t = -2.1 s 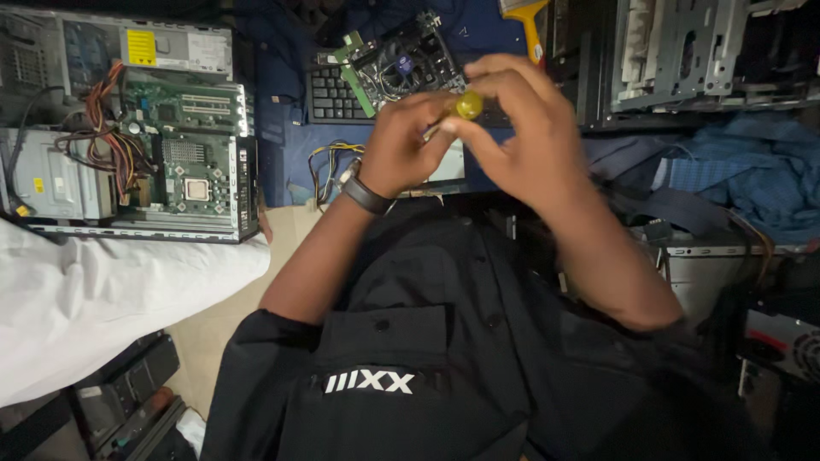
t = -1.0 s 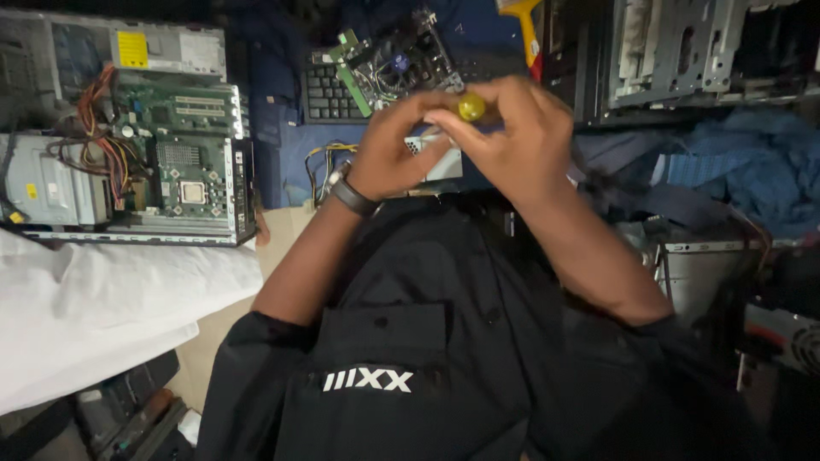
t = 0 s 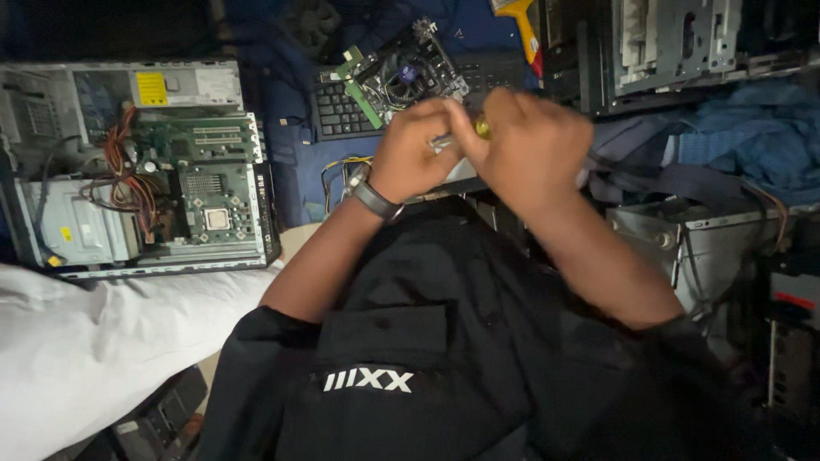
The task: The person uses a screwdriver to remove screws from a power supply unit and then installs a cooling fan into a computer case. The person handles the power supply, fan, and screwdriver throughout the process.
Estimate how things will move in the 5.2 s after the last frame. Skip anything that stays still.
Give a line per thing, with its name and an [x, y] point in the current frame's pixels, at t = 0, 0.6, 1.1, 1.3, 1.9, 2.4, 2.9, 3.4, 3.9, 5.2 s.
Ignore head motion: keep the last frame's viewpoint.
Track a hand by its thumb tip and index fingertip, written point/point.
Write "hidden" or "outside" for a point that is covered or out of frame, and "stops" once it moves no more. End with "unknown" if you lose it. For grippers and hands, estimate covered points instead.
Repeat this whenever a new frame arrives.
long yellow screwdriver: [474, 132] [496, 141] [487, 145] [497, 151] [607, 156] [602, 146] [581, 135] [517, 152] [458, 198] [515, 245]
small metal screw: hidden hidden hidden hidden hidden hidden hidden [433, 67] [357, 124] [391, 225]
left hand: [455, 147]/[467, 123] [452, 147]/[450, 138] [444, 163]/[445, 144] [435, 169]/[436, 136] [461, 59]/[460, 50] [461, 15]/[458, 16] outside [425, 70]/[430, 60] [349, 137]/[354, 125] [383, 226]/[389, 216]
right hand: [453, 106]/[499, 123] [509, 149]/[520, 145] [513, 154]/[524, 153] [523, 167]/[532, 166] [648, 201]/[650, 211] [638, 186]/[623, 206] [621, 177]/[611, 197] [569, 199]/[561, 220] [521, 243]/[521, 265] [571, 251]/[582, 245]

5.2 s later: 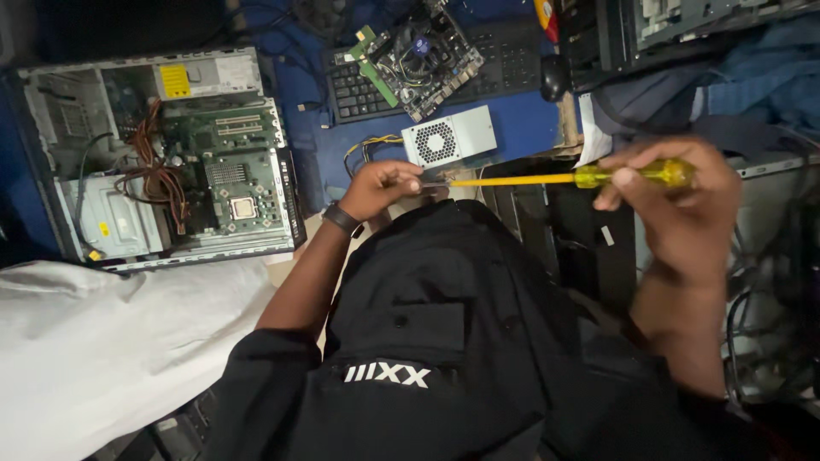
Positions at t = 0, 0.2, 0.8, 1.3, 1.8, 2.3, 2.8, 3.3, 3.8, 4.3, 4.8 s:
long yellow screwdriver: [561, 178] [575, 183] [574, 187] [567, 183] [566, 181] [524, 175] [485, 155] [474, 153] [469, 156] [453, 160] [453, 156]
small metal screw: [422, 184] [420, 175] [413, 171] [410, 164] [422, 167] [426, 178] hidden hidden hidden hidden hidden
left hand: [414, 185]/[419, 175] [404, 180]/[413, 171] [399, 172]/[405, 163] [400, 168]/[408, 158] [413, 171]/[419, 157] [421, 181]/[424, 176] [415, 180]/[425, 171] [415, 173]/[423, 169] [415, 176]/[422, 169] [429, 178]/[439, 159] [443, 170]/[451, 152]
right hand: [625, 177]/[637, 169] [659, 184]/[672, 188] [673, 194]/[680, 193] [669, 189]/[670, 192] [645, 186]/[649, 180] [544, 177]/[546, 167] [473, 160]/[484, 145] [464, 158]/[474, 139] [458, 159]/[468, 142] [438, 166]/[476, 151] [452, 180]/[496, 171]

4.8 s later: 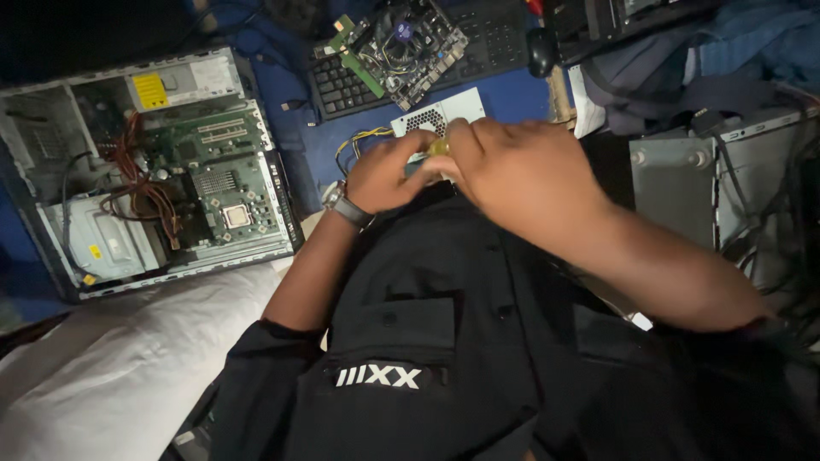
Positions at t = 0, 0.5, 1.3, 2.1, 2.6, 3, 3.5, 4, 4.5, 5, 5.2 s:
long yellow screwdriver: [437, 150] [440, 141] [446, 150] [461, 143] [441, 144] [448, 141] [447, 145] [462, 128] [458, 143] [464, 140] [462, 149]
left hand: [430, 164]/[437, 145] [431, 159]/[442, 143] [450, 161]/[452, 147] [452, 157]/[458, 140] [452, 172]/[457, 155] [439, 154]/[443, 144] [453, 158]/[452, 140] [460, 162]/[457, 128] [449, 160]/[459, 135] stops
right hand: [435, 178]/[480, 163] [432, 173]/[481, 157] [448, 181]/[459, 129] [445, 151]/[502, 148] [459, 156]/[458, 139] [473, 174]/[447, 144] [442, 150]/[476, 142] [436, 121]/[496, 127] [445, 145]/[487, 142] [445, 157]/[498, 146] [435, 165]/[476, 146]

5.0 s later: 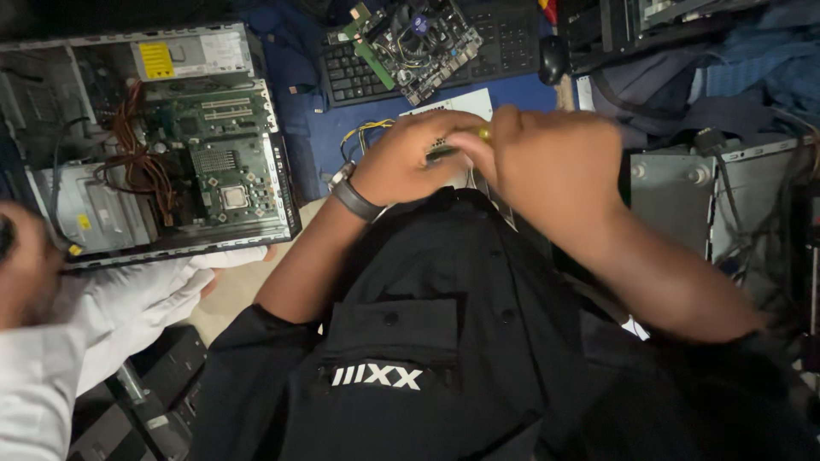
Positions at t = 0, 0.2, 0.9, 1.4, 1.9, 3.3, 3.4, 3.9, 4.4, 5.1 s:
long yellow screwdriver: [482, 134] [480, 144] [459, 145] [459, 133] [463, 135] [468, 152] [502, 145] [667, 175] [673, 178] [677, 175]
left hand: [467, 154]/[479, 127] [468, 157]/[480, 129] [473, 165]/[473, 138] [459, 142]/[470, 124] [469, 145]/[478, 118] [420, 154]/[411, 109] [423, 159]/[409, 106] [458, 49]/[454, 41] outside outside
right hand: [462, 150]/[517, 144] [454, 158]/[497, 141] [460, 159]/[480, 131] [482, 156]/[488, 136] [466, 150]/[486, 121] [428, 131]/[414, 127] [480, 127]/[464, 131] [727, 172]/[692, 186] [656, 164]/[651, 162] [653, 163]/[651, 162]

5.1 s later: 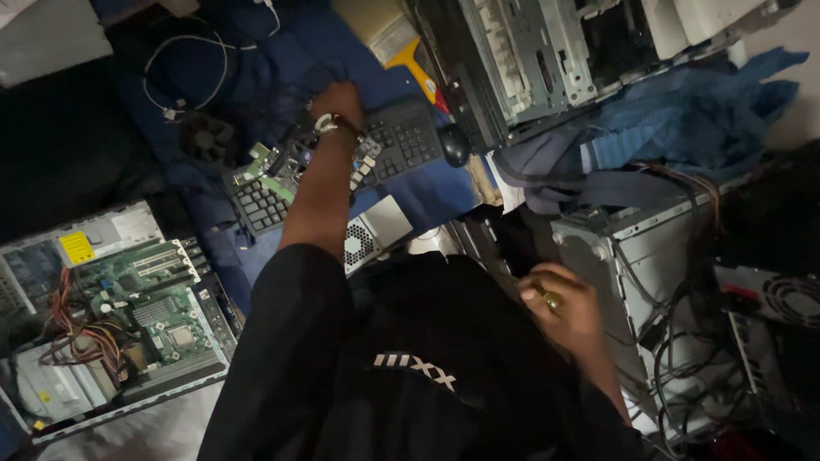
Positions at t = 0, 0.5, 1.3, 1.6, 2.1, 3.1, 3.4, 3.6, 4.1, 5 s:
long yellow screwdriver: [546, 296] [548, 300] [540, 302] [535, 301] [517, 302] [465, 268] [467, 261] [467, 280] [427, 335] [397, 298]
small metal screw: hidden hidden hidden hidden [318, 195] [283, 249] [290, 253] [307, 266] [368, 263] hidden
left hand: [349, 99]/[348, 95] [335, 97]/[334, 82] [346, 94]/[343, 90] [352, 62]/[353, 58] [307, 200]/[311, 192] [277, 253]/[280, 243] [283, 257]/[286, 247] [298, 275]/[299, 262] [363, 267]/[369, 262] [375, 247]/[378, 242]
right hand: [520, 290]/[523, 283] [522, 294]/[527, 287] [515, 297]/[519, 288] [529, 320]/[534, 291] [664, 389]/[609, 323] [638, 314]/[565, 297] [640, 294]/[570, 292] [636, 303]/[565, 292] [439, 334]/[443, 312] [356, 305]/[386, 284]

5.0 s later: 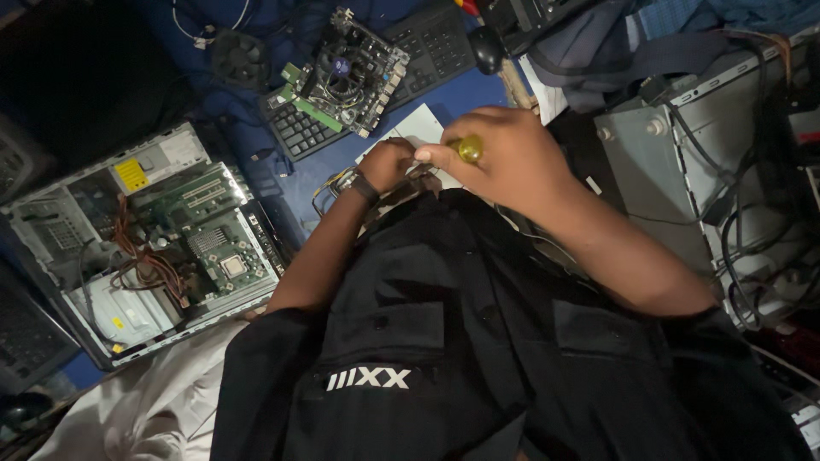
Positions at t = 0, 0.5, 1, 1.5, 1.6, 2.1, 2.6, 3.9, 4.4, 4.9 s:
long yellow screwdriver: [461, 151] [459, 153] [442, 157] [449, 160] [464, 155] [447, 158] [433, 155] [441, 138] [435, 138] [429, 141]
left hand: [414, 164]/[417, 159] [412, 165]/[416, 159] [428, 174]/[434, 157] [434, 169]/[441, 153] [440, 167]/[442, 151] [428, 170]/[445, 149] [429, 160]/[439, 140] [436, 156]/[442, 129] stops
right hand: [421, 158]/[448, 143] [418, 161]/[446, 143] [402, 163]/[431, 142] [449, 181]/[461, 154] [440, 166]/[485, 147] [433, 172]/[463, 152] [417, 205]/[476, 181] [424, 148]/[477, 143] [428, 149]/[470, 137] [449, 158]/[434, 127]

